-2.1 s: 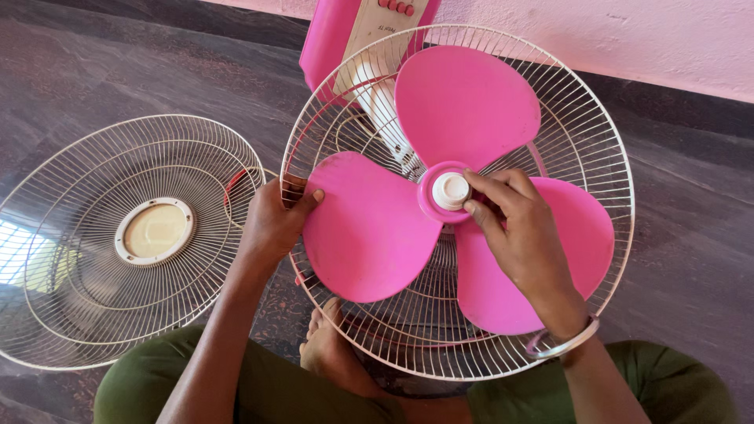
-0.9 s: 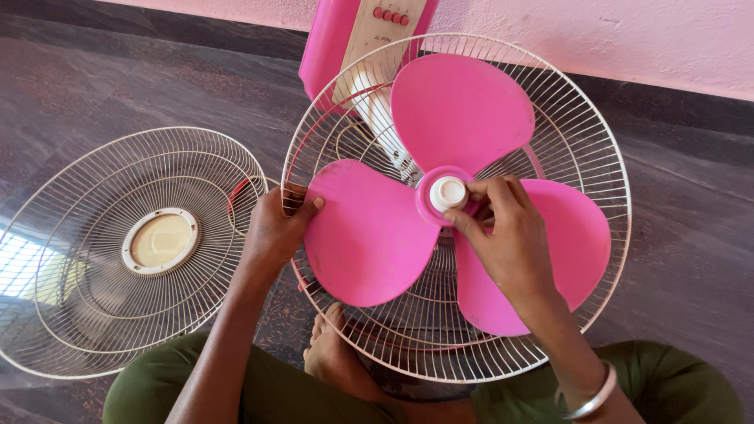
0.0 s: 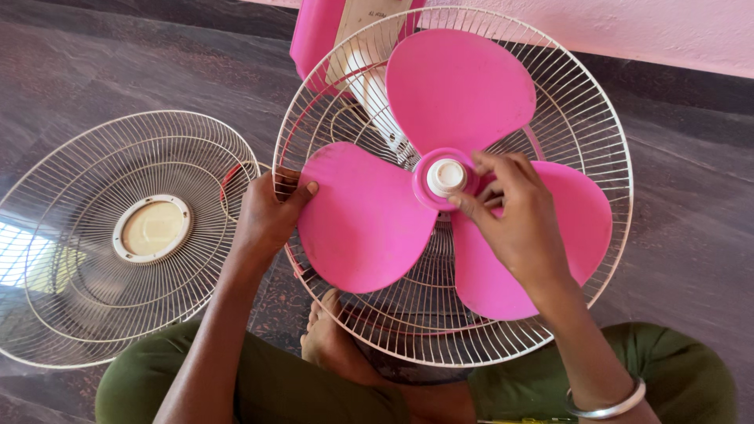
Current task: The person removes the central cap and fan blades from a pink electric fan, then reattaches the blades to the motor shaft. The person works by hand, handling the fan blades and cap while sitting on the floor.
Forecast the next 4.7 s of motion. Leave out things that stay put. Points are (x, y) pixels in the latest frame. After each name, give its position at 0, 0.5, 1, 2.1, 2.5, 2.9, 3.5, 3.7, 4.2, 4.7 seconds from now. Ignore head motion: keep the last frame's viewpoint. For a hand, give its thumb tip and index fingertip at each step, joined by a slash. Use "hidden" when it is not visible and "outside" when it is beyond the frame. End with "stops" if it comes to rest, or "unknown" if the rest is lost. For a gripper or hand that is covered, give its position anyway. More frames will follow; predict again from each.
white central fan cap: (447, 177) (446, 175) (446, 177) (446, 177) (447, 178) (449, 174) (450, 174) (451, 174) (437, 180) (422, 187)
pink electric fan with blades and rear guard: (437, 164) (437, 162) (437, 164) (436, 163) (436, 163) (438, 160) (439, 159) (440, 159) (430, 163) (420, 163)
left hand: (315, 183)/(309, 189) (316, 182)/(309, 189) (314, 182)/(308, 185) (314, 185)/(308, 190) (315, 185)/(309, 190) (315, 184)/(307, 188) (318, 182)/(312, 188) (316, 182)/(309, 186) (300, 173)/(284, 165) (288, 196)/(285, 203)
right hand: (452, 198)/(471, 160) (451, 198)/(464, 171) (455, 197)/(460, 161) (444, 198)/(464, 171) (449, 199)/(460, 158) (442, 199)/(470, 177) (450, 198)/(466, 161) (452, 201)/(475, 158) (442, 215)/(464, 162) (432, 224)/(445, 174)

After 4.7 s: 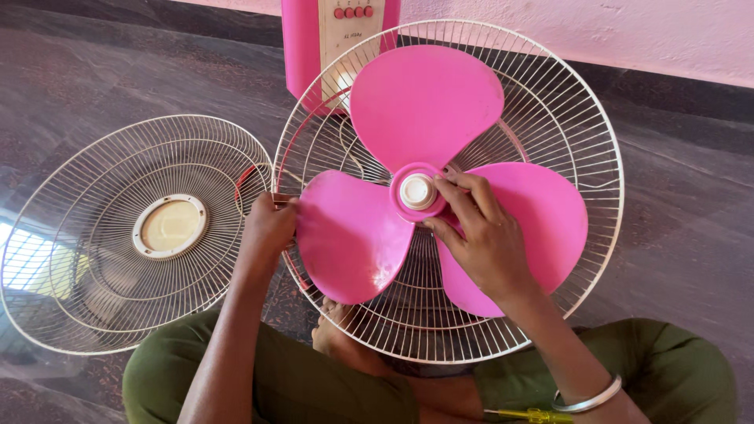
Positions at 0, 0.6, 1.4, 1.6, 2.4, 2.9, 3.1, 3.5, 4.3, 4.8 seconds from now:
left hand: (293, 200)/(290, 207) (406, 242)/(395, 199) (410, 244)/(393, 195) (408, 243)/(392, 191) (411, 244)/(386, 193) (407, 245)/(390, 193) (407, 244)/(380, 191) (410, 247)/(395, 198) (410, 246)/(394, 196) (411, 247)/(384, 193)

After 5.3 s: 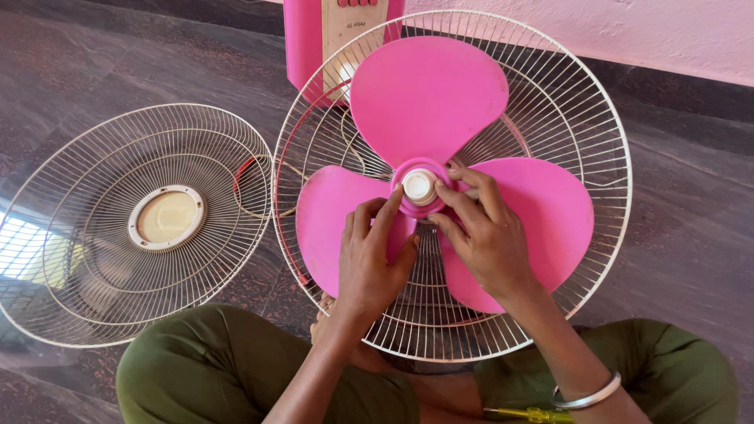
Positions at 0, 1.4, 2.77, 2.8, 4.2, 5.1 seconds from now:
right hand: (431, 220)/(438, 185) (434, 222)/(439, 177) (437, 222)/(452, 175) (438, 222)/(452, 173) (435, 224)/(446, 177) (434, 220)/(445, 173)

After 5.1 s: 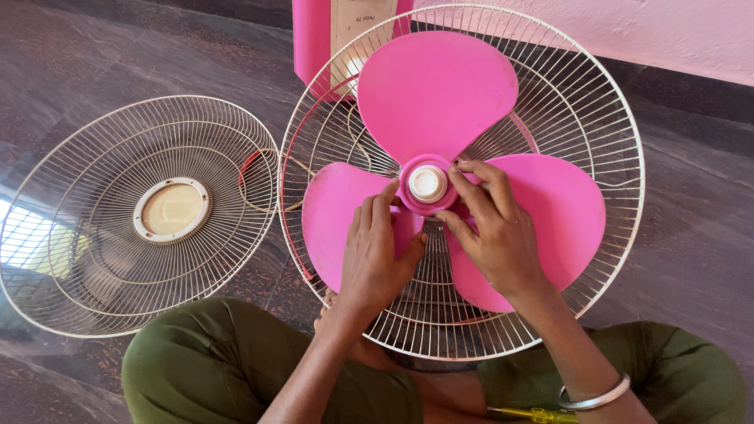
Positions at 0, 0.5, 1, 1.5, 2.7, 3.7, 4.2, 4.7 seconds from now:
right hand: (439, 216)/(451, 169) (440, 213)/(446, 181) (440, 216)/(443, 172) (438, 215)/(450, 188) (438, 217)/(440, 177) (439, 214)/(445, 178) (439, 215)/(447, 173) (438, 214)/(451, 190)

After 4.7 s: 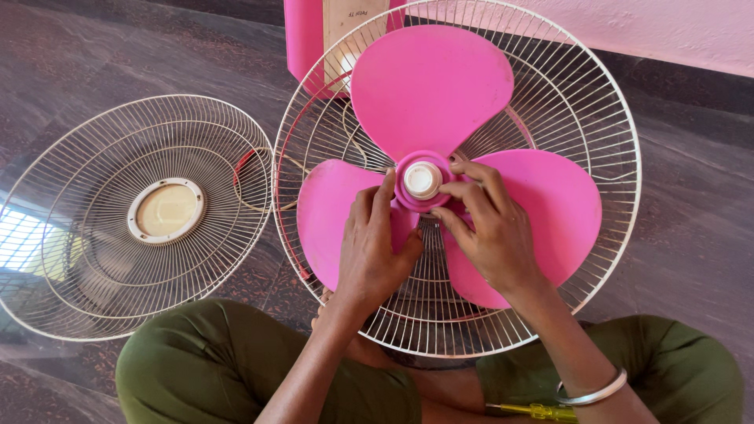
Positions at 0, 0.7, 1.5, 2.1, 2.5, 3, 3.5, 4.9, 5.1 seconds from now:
right hand: (434, 212)/(447, 188) (436, 212)/(442, 179) (434, 212)/(444, 184) (433, 212)/(440, 177) (434, 213)/(446, 163) (434, 209)/(446, 180) (434, 213)/(440, 176) (431, 213)/(435, 169) (432, 212)/(437, 177)

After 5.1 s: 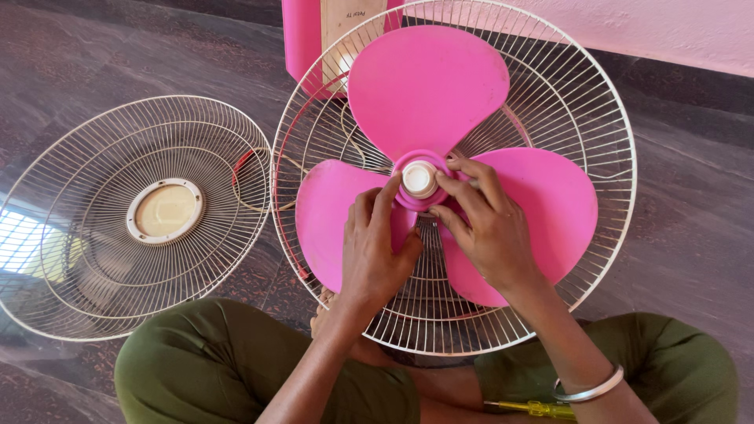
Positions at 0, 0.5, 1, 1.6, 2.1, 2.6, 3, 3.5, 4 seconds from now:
right hand: (433, 212)/(438, 176) (432, 213)/(439, 167) (432, 212)/(447, 164) (431, 212)/(444, 164) (431, 211)/(446, 181) (431, 211)/(442, 176) (430, 213)/(438, 164) (433, 211)/(447, 168) (429, 211)/(445, 174)

